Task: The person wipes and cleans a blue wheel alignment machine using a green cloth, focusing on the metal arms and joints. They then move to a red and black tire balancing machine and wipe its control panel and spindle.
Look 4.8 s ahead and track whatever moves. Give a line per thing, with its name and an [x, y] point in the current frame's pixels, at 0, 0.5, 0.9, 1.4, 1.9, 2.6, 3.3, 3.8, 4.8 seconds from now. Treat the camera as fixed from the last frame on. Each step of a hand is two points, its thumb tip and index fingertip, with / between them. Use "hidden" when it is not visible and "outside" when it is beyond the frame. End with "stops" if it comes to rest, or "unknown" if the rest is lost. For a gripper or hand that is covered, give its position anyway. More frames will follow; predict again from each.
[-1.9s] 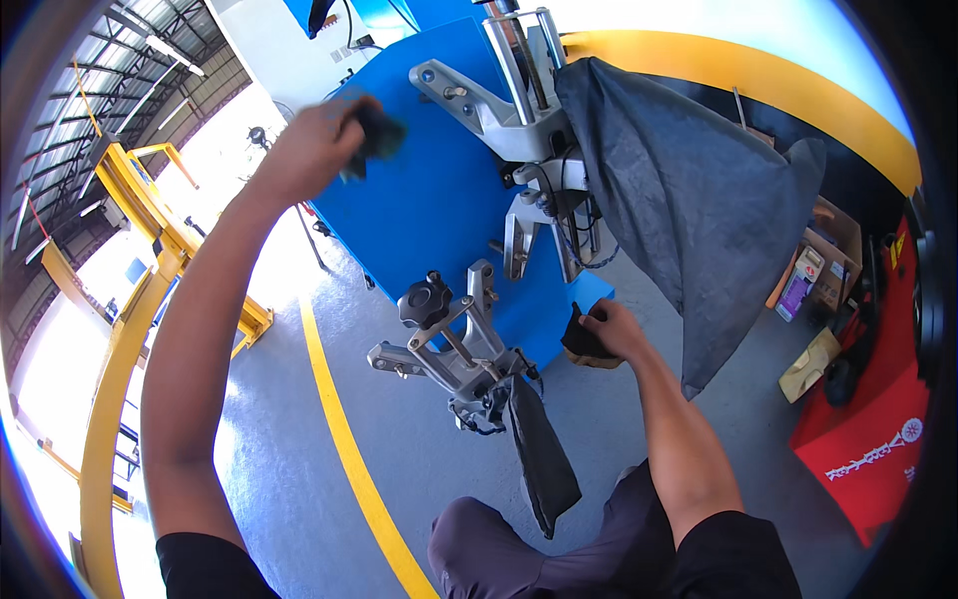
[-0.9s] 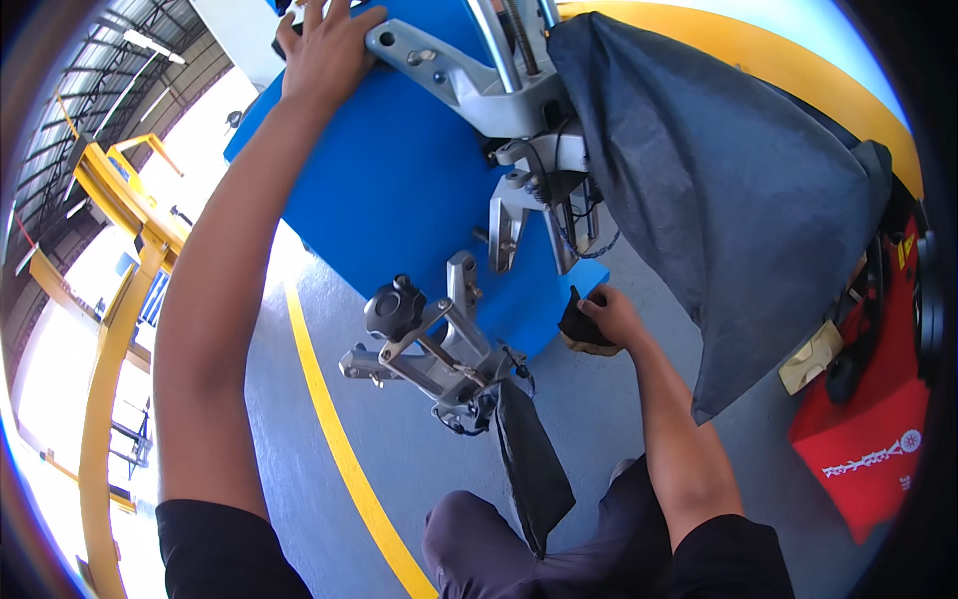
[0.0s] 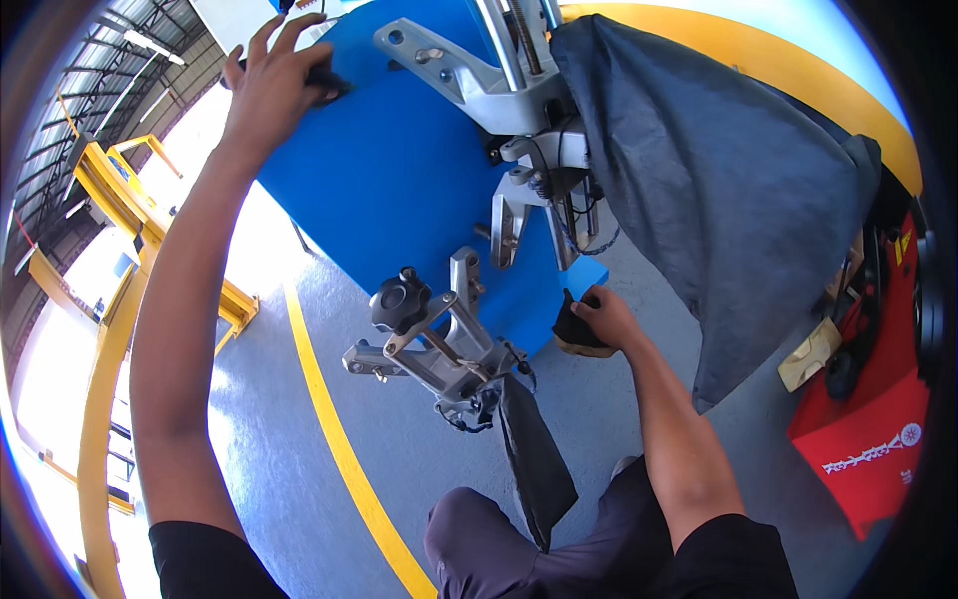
dark green cloth: [319, 81] [291, 37] [301, 51] [303, 70] [258, 124] [263, 432] [323, 438] [489, 426] hidden
tan and black rag: [579, 328] [579, 328] [584, 329] [568, 331] [511, 222] [389, 58] [313, 372] [494, 347] [466, 286]
left hand: [325, 82]/[327, 59] [375, 48]/[378, 21] [378, 61]/[364, 15] [351, 60]/[318, 20] [248, 125]/[225, 87] [249, 413]/[253, 400] [293, 402]/[299, 378] [446, 562]/[452, 521] outside
right hand: [575, 306]/[585, 303] [577, 306]/[588, 304] [580, 308]/[590, 304] [564, 306]/[568, 311] [515, 180]/[520, 166] [338, 65]/[343, 53] [297, 340]/[317, 302] [497, 389]/[494, 356] [460, 298]/[463, 266]

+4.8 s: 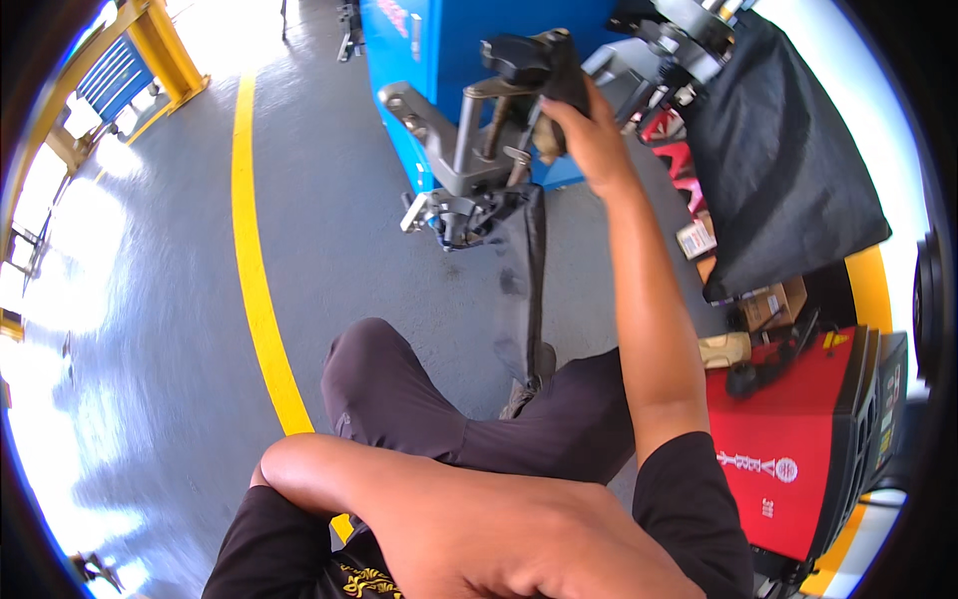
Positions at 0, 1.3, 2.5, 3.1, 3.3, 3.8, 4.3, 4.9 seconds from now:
dark green cloth: hidden [477, 218] [463, 53] [462, 79] [481, 80] [514, 35] [538, 71] [419, 142]
tan and black rag: [560, 93] [538, 195] [620, 116] [560, 105] [574, 83] [614, 26] [570, 43] [500, 22]
left hand: outside [463, 194]/[466, 169] [453, 116]/[449, 82] [493, 138]/[506, 92] [470, 130]/[507, 92] [545, 68]/[541, 41] [519, 62]/[534, 43] [437, 149]/[425, 137]
right hand: [555, 97]/[562, 78] [539, 209]/[516, 181] [613, 102]/[601, 86] [564, 120]/[552, 100] [562, 114]/[552, 103] [627, 15]/outside outside/[534, 12] [496, 13]/[508, 22]

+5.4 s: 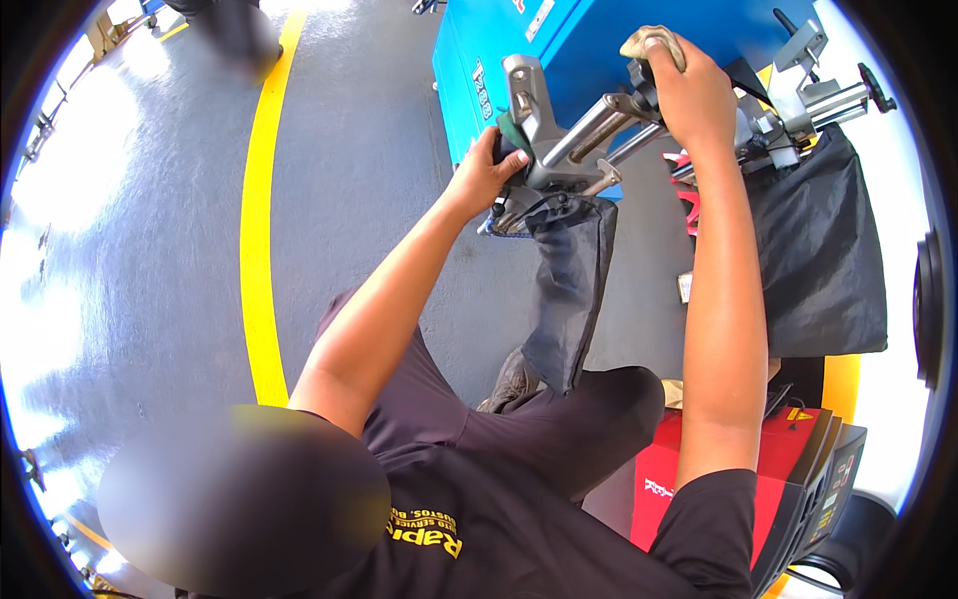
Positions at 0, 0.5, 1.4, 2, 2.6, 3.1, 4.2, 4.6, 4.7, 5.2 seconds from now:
dark green cloth: [510, 141] [519, 136] [544, 145] [537, 150] [557, 122] [541, 152] [539, 149] [544, 151] [542, 150] [537, 157]
tan and black rag: [651, 46] [654, 48] [640, 37] [654, 52] [653, 49] [652, 45] [607, 170] [626, 198] [637, 179] [609, 184]
left hand: [523, 147]/[510, 127] [538, 137]/[517, 127] [572, 177]/[511, 124] [526, 187]/[522, 138] [522, 162]/[549, 123] [507, 174]/[531, 147] [527, 175]/[526, 142] [527, 169]/[526, 131] [527, 171]/[524, 131] [531, 186]/[525, 144]
right hand: [651, 40]/[647, 38] [653, 39]/[647, 40] [653, 43]/[648, 45] [658, 46]/[657, 50] [658, 46]/[654, 53] [659, 40]/[661, 44] [612, 146]/[599, 138] [631, 172]/[624, 163] [642, 164]/[634, 150] [613, 160]/[603, 147]

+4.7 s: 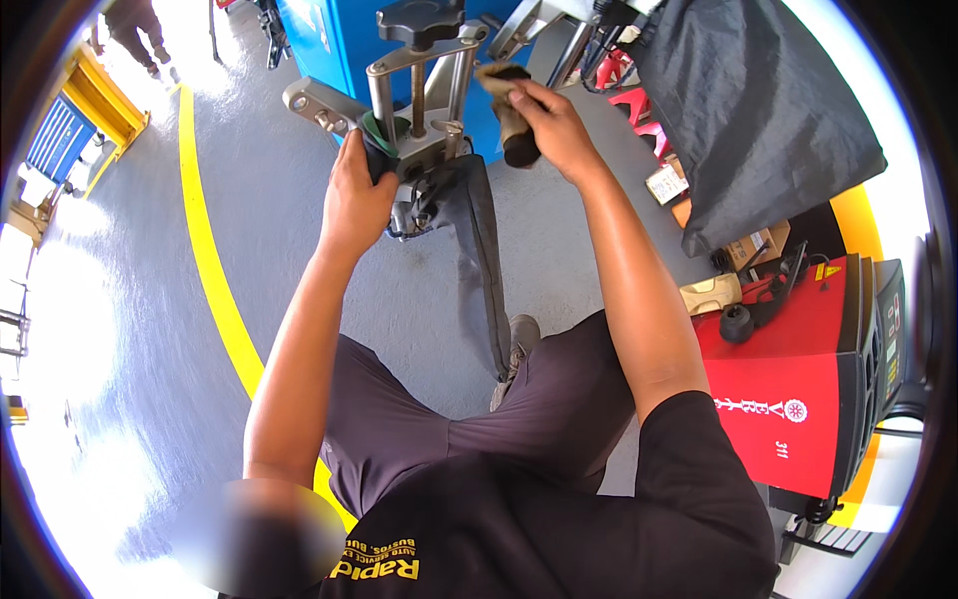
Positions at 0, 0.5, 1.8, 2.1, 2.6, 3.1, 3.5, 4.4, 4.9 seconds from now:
dark green cloth: [376, 148] [381, 155] [322, 193] [381, 226] [446, 292] [477, 282] [463, 309] [365, 214] [366, 227]
tan and black rag: [509, 112] [490, 132] [523, 124] [507, 132] hidden hidden hidden [574, 211] [585, 213]
left hand: [383, 172]/[365, 136] [396, 183]/[373, 147] [320, 215]/[325, 182] [393, 249]/[371, 226] [418, 253]/[417, 240] [482, 310]/[490, 292] [452, 309]/[449, 308] [369, 217]/[352, 205] [353, 218]/[347, 215]
right hand: [504, 95]/[492, 86] [480, 107]/[466, 100] [499, 108]/[507, 111] [488, 150]/[481, 145] [499, 184]/[496, 183] [556, 228]/[554, 222] [567, 229]/[559, 227] [570, 208]/[557, 206] [580, 210]/[567, 206]

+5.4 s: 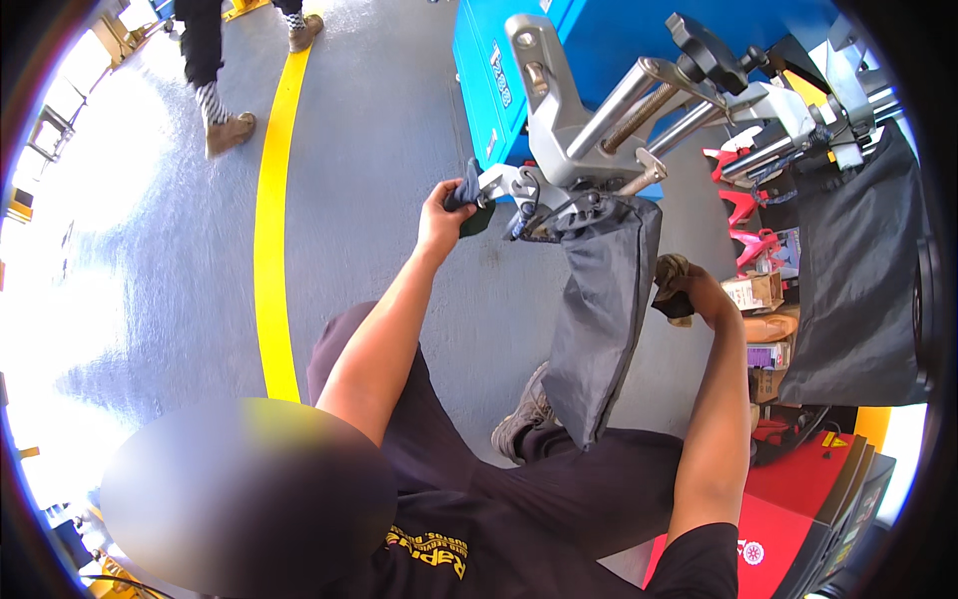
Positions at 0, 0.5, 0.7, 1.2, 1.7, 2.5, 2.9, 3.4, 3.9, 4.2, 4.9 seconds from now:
dark green cloth: [472, 201] [466, 206] [458, 209] [460, 229] [444, 173] [618, 122] [577, 146] [478, 264] [469, 252] [430, 7] outside
tan and black rag: [672, 289] [666, 288] [665, 294] [658, 266] [691, 216] [660, 127] [703, 146] [649, 14] [651, 11] [646, 5] [642, 2]
left hand: [473, 206]/[464, 185] [468, 210]/[461, 191] [462, 211]/[453, 194] [453, 205]/[464, 207] [424, 149]/[439, 145] [587, 129]/[552, 67] [549, 179]/[551, 127] [449, 239]/[469, 238] [432, 226]/[453, 230] [402, 2]/[452, 20] outside
right hand: [670, 287]/[659, 275] [664, 287]/[658, 280] [662, 288]/[658, 284] [656, 262]/[653, 258] [714, 208]/[697, 201] [645, 131]/[645, 135] [691, 148]/[692, 137] [645, 25]/[675, 28] [654, 12]/[679, 29] [655, 15]/[677, 28] [646, 14]/[672, 26]

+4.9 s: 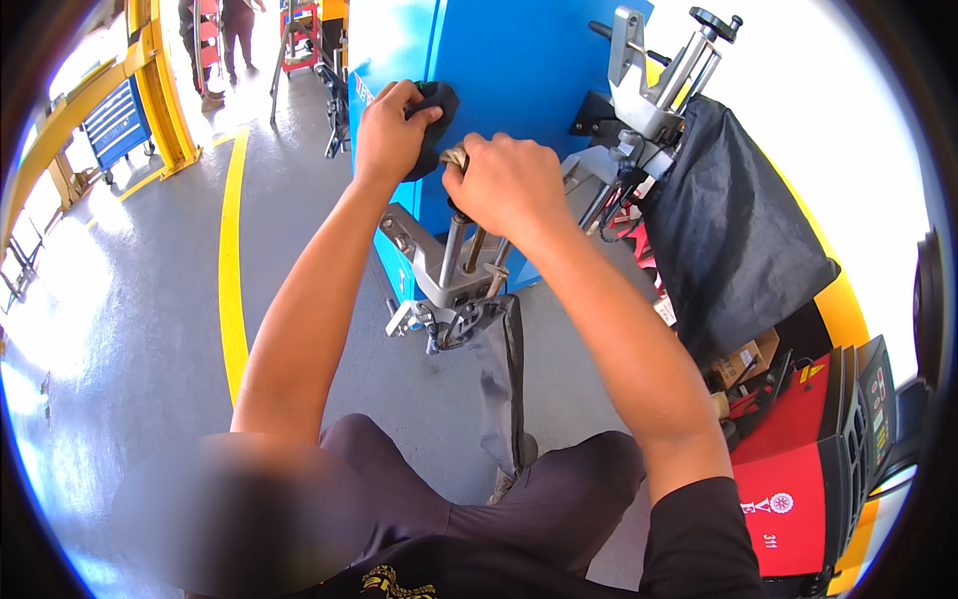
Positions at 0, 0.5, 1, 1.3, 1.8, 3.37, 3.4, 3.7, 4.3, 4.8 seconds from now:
dark green cloth: [431, 126] [430, 139] [397, 125] [364, 195] [247, 550] [43, 364] [43, 356] [104, 204] outside outside
tan and black rag: [455, 157] [454, 160] [447, 167] [469, 166] [424, 162] [363, 131] [362, 112] outside [695, 40] [708, 64]
left hand: [439, 105]/[415, 100] [444, 118]/[417, 112] [397, 96]/[381, 103] [334, 145]/[339, 180] [221, 466]/[239, 509] [62, 292]/[64, 338] [62, 283]/[64, 330] [142, 141]/[134, 187] outside/[308, 2] outside
right hand: [458, 168]/[481, 164] [460, 170]/[481, 164] [458, 180]/[471, 179] [473, 187]/[485, 181] [429, 148]/[423, 160] [390, 127]/[384, 137] [390, 107]/[384, 118] outside [690, 40]/[700, 44] [697, 65]/[709, 77]

